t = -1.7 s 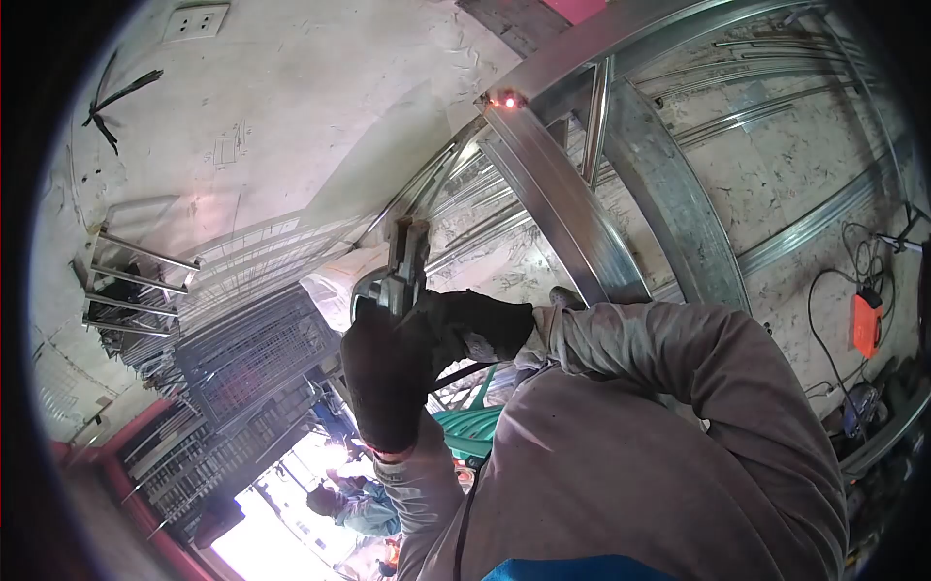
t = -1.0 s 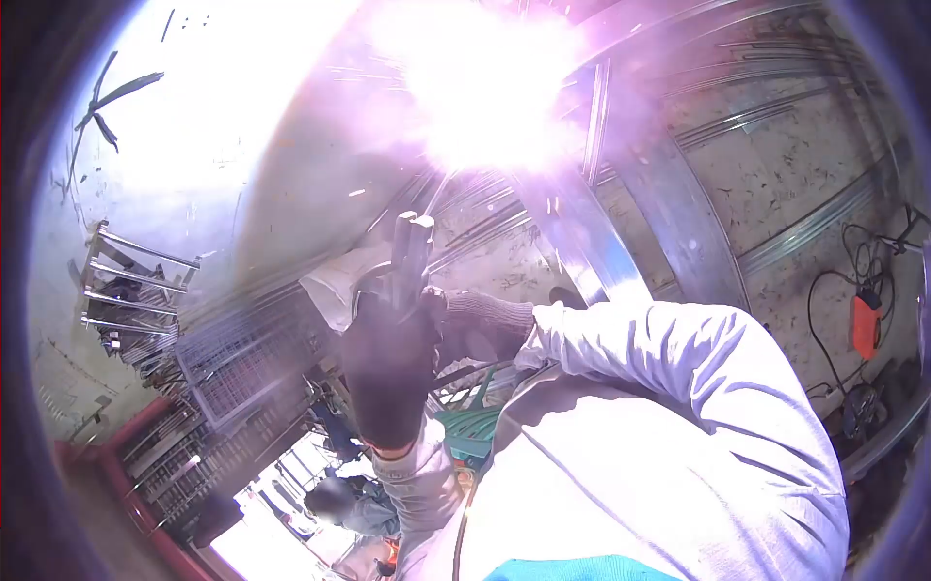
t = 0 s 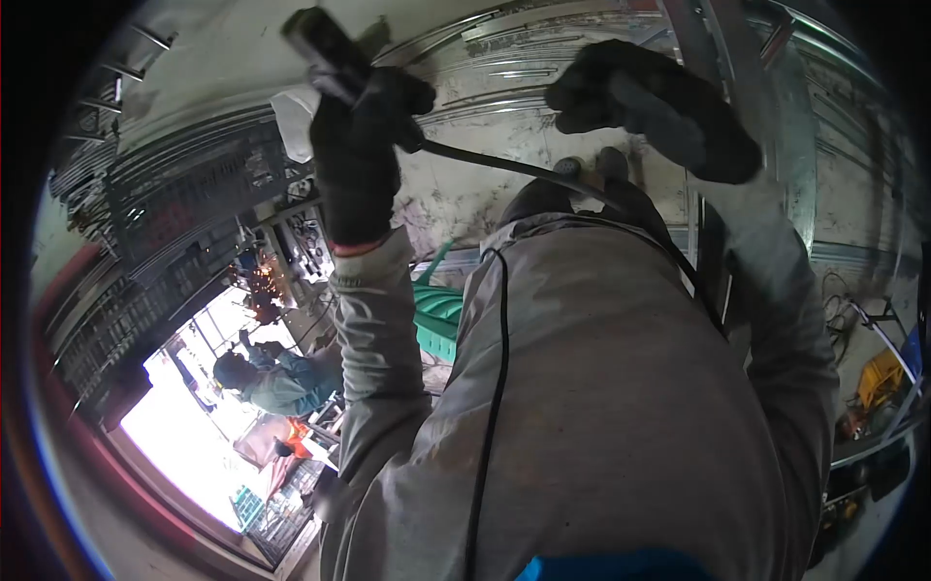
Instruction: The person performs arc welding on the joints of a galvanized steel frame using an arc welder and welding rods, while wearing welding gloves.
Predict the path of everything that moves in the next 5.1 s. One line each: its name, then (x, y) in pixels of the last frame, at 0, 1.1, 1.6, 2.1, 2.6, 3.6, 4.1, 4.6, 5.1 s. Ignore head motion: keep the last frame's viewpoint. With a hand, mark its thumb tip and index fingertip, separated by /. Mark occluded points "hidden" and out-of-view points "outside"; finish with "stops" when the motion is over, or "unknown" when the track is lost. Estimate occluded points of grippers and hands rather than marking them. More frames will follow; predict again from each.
welding electrode holder with rod: (340, 65) (772, 238) (692, 509) (683, 487) (680, 486) (673, 491) (672, 493) (680, 482) (672, 495)
left hand: (379, 82)/(402, 79) (746, 324)/(756, 217) (670, 510)/(681, 497) (661, 504)/(668, 497) (663, 504)/(666, 497) (656, 496)/(663, 498) (657, 506)/(662, 494) (662, 501)/(672, 497) (661, 507)/(664, 495)
right hand: (630, 78)/(572, 65) (639, 359)/(650, 342) (670, 448)/(687, 450) (677, 466)/(691, 463) (679, 472)/(685, 469) (670, 477)/(678, 484) (669, 480)/(678, 484) (686, 460)/(695, 463) (668, 485)/(676, 491)

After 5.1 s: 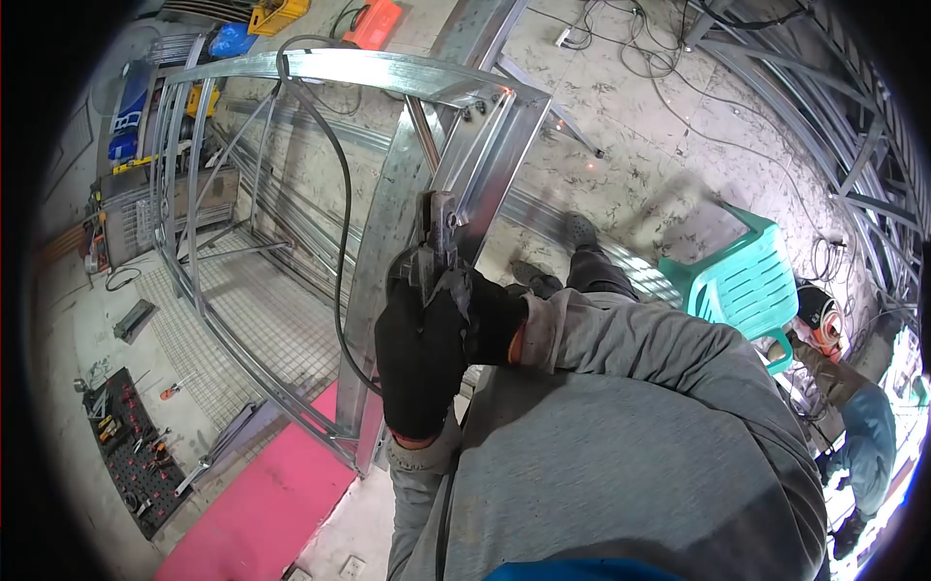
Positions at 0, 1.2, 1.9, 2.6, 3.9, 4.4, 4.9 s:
welding electrode holder with rod: (439, 238) (438, 238) (431, 243) (438, 243) (428, 246) (407, 256) (331, 319)
left hand: (437, 291)/(444, 284) (445, 290)/(444, 267) (454, 301)/(413, 263) (449, 302)/(443, 284) (449, 303)/(444, 300) (436, 310)/(417, 280) (384, 325)/(394, 315)
right hand: (441, 288)/(422, 286) (424, 323)/(409, 294) (423, 326)/(421, 290) (436, 294)/(414, 294) (449, 259)/(423, 284) (420, 320)/(420, 298) (706, 285)/(710, 281)

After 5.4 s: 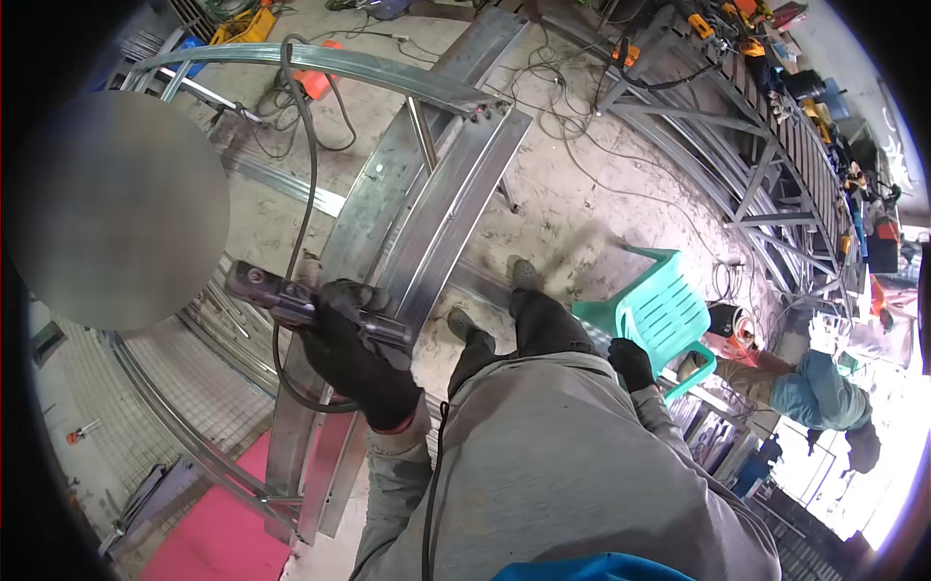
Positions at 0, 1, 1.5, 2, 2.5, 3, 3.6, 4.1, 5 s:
welding electrode holder with rod: (284, 298) (214, 227) (233, 154) (236, 57) (286, 151) outside hidden hidden outside
left hand: (317, 299)/(314, 271) (260, 185)/(253, 184) (241, 120)/(269, 121) (253, 45)/(243, 65) (273, 142)/(280, 145) outside unknown
right hand: (615, 347)/(611, 341) (670, 223)/(667, 220) (654, 156)/(648, 155) (598, 28)/(591, 30) (588, 25)/(587, 29) outside outside outside (203, 43)/(183, 51)

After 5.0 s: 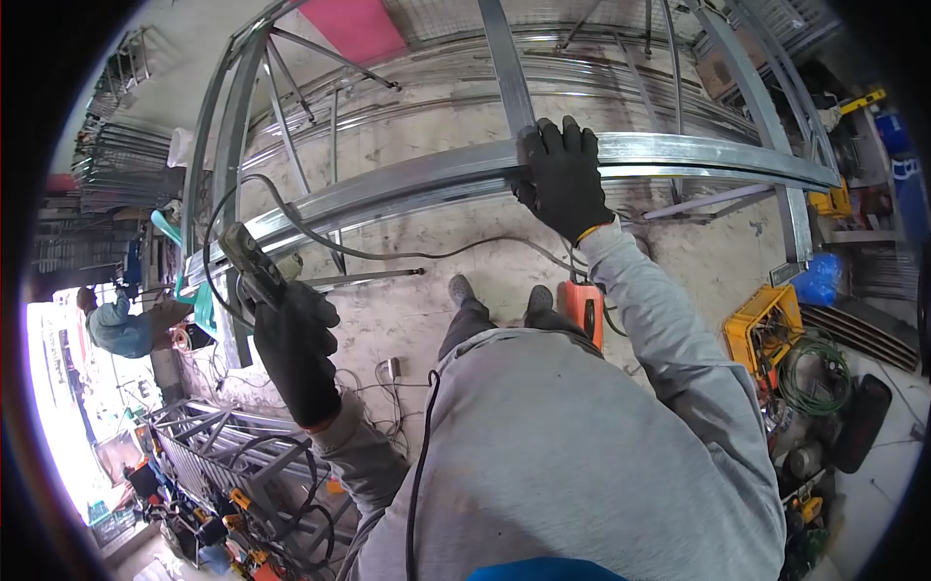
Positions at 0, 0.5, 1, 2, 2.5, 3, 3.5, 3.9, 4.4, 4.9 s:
welding electrode holder with rod: (255, 267) (362, 200) (404, 201) (402, 197) (404, 202) (404, 207) (413, 201) (416, 201) (412, 202) (392, 188)
left hand: (289, 287)/(305, 295) (346, 260)/(351, 242) (401, 259)/(411, 241) (413, 232)/(417, 245) (418, 226)/(416, 239) (420, 226)/(420, 243) (425, 235)/(426, 235) (425, 230)/(423, 236) (423, 232)/(427, 229) (398, 218)/(411, 226)
right hand: (521, 179)/(533, 137) (374, 266)/(379, 232) (397, 216)/(420, 185) (385, 221)/(406, 196) (387, 232)/(396, 200) (393, 225)/(397, 206) (390, 219)/(384, 196) (388, 225)/(382, 205) (395, 225)/(404, 198) (386, 222)/(388, 222)

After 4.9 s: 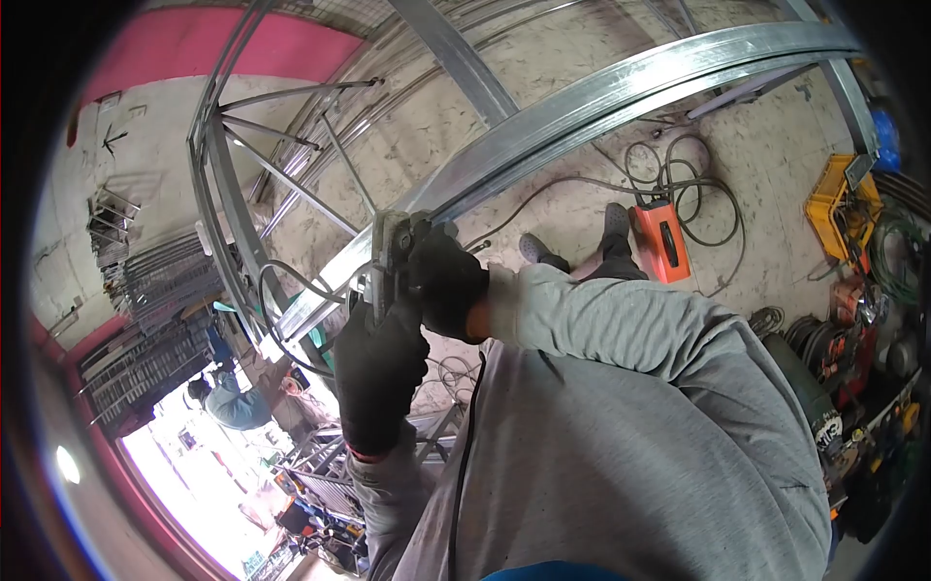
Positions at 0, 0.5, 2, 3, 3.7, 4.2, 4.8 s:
welding electrode holder with rod: (386, 260) (388, 243) (376, 239) stops
left hand: (398, 310)/(418, 306) (395, 302)/(399, 289) (389, 299)/(393, 296) (387, 303)/(386, 292) (389, 285)/(391, 287) (387, 283)/(387, 293) (382, 301)/(389, 289)

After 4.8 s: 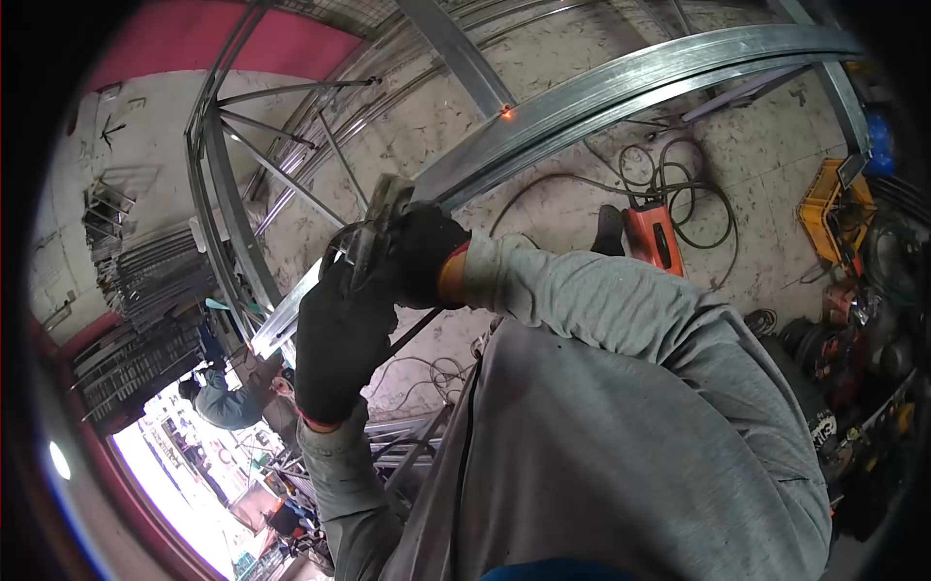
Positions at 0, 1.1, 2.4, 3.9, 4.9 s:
welding electrode holder with rod: (377, 225) (370, 222) (386, 228) (378, 246) (379, 242)
left hand: (376, 287)/(383, 275) (383, 301)/(380, 280) (401, 275)/(394, 261) (393, 313)/(390, 294) (390, 302)/(394, 289)
right hand: (389, 277)/(385, 267) (392, 272)/(394, 260) (406, 291)/(402, 271) (374, 281)/(381, 255) (376, 273)/(384, 255)

